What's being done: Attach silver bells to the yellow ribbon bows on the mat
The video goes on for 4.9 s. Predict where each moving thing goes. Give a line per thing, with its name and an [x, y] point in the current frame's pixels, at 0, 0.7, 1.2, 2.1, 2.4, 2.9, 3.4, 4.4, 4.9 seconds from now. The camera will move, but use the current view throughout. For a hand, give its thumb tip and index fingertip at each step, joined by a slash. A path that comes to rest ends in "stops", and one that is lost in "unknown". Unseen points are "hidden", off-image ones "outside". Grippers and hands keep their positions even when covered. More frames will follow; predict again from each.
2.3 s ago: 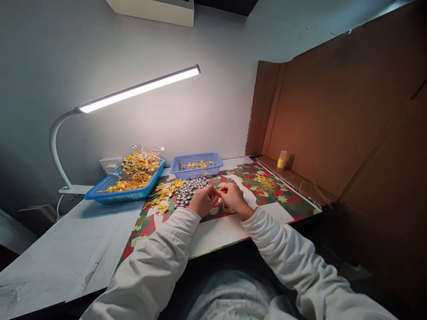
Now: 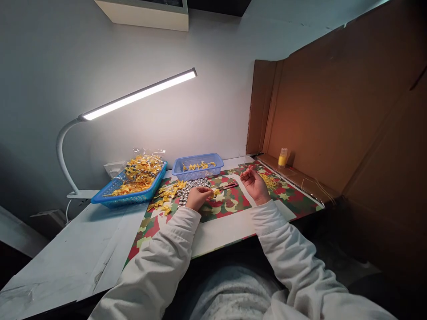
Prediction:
yellow ribbon bow with silver bell: [216, 193] [215, 192] [206, 181] [212, 186] [213, 185] [216, 187] stops
left hand: [213, 193]/[213, 194] [214, 196]/[212, 194] [208, 182]/[204, 181] [211, 187]/[209, 188] [212, 187]/[211, 185] [216, 190]/[213, 186] [216, 189]/[213, 187] [217, 191]/[214, 188] [218, 193]/[215, 190]
right hand: [249, 167]/[251, 167] [252, 168]/[255, 167] [238, 177]/[236, 182] [249, 168]/[250, 169] [226, 183]/[225, 183] [222, 192]/[220, 194] stops

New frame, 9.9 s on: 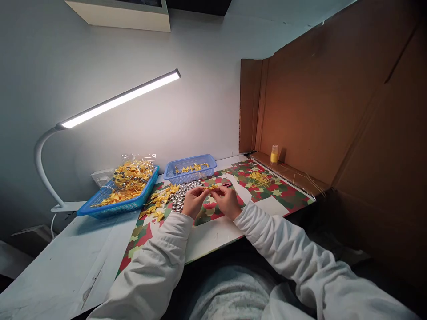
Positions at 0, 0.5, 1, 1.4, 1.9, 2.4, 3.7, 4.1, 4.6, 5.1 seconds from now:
yellow ribbon bow with silver bell: [211, 189] [212, 197] [213, 197] [214, 199] [212, 199] [202, 204] stops
left hand: [211, 190]/[209, 192] [211, 192]/[211, 195] [212, 197]/[211, 198] [212, 199]/[211, 202] [208, 189]/[211, 182] [202, 181]/[206, 183] [200, 184]/[202, 194] [198, 187]/[200, 193] [196, 186]/[199, 190] [199, 188]/[199, 193]
right hand: [213, 191]/[211, 192] [213, 190]/[212, 192] [223, 177]/[221, 181] [236, 152]/[235, 156] [206, 163]/[207, 165] [204, 179]/[205, 181] [202, 185]/[202, 186] stops

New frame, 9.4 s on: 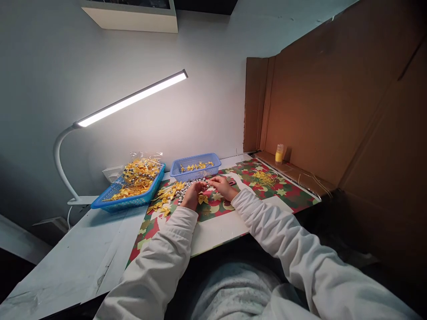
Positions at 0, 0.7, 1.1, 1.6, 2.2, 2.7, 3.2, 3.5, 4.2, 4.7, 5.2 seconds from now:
left hand: [201, 183]/[206, 186] [205, 186]/[208, 189] [203, 194]/[201, 198] [200, 203]/[196, 204] [199, 205]/[196, 205] [200, 205]/[201, 204] [201, 196]/[203, 194] [205, 186]/[206, 189] [199, 178]/[200, 182] [189, 173]/[192, 175] [190, 173]/[194, 175]
right hand: [209, 182]/[209, 184] [206, 179]/[206, 182] [207, 180]/[207, 182] [209, 178]/[210, 180] [212, 175]/[212, 176] [211, 175]/[212, 177] [209, 175]/[209, 177] [199, 180]/[200, 184] [199, 200]/[202, 199] [200, 202]/[203, 202] [202, 202]/[203, 203]

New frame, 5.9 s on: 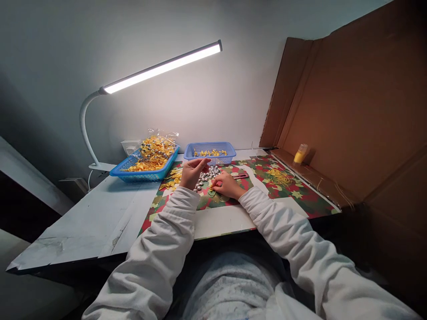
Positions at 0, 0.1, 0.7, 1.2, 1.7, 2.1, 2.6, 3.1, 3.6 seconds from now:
left hand: [208, 159]/[210, 161] [206, 158]/[209, 160] [203, 156]/[204, 158] [204, 157]/[205, 159] [202, 155]/[203, 157] [197, 154]/[198, 156] [189, 149]/[192, 154] [192, 152]/[194, 156] [195, 151]/[197, 156]
right hand: [214, 188]/[213, 189] [213, 188]/[213, 189] [215, 187]/[214, 187] [212, 188]/[214, 187] [214, 186]/[215, 189] [214, 186]/[215, 188] [216, 186]/[216, 188] [213, 188]/[213, 189] [234, 178]/[241, 177]

